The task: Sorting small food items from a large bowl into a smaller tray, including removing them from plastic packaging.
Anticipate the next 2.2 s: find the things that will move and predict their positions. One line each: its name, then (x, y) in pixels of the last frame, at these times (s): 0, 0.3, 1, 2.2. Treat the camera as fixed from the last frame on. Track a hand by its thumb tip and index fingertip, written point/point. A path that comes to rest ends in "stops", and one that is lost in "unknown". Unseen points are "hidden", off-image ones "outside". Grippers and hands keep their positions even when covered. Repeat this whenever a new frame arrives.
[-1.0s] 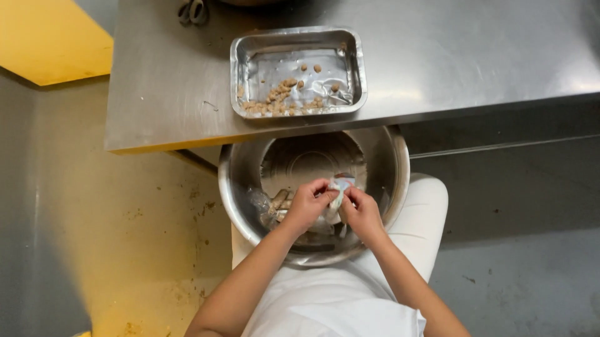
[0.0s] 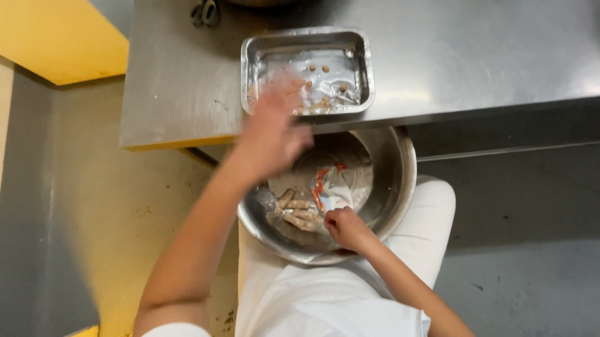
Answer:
small clear packet of brown food: hidden hidden (335, 208) (371, 123)
left hand: (312, 130)/(309, 81) (329, 176)/(335, 179) (320, 174)/(325, 161) (264, 142)/(256, 102)
right hand: (329, 226)/(327, 226) (336, 182)/(327, 182) (331, 194)/(327, 205) (378, 98)/(371, 110)

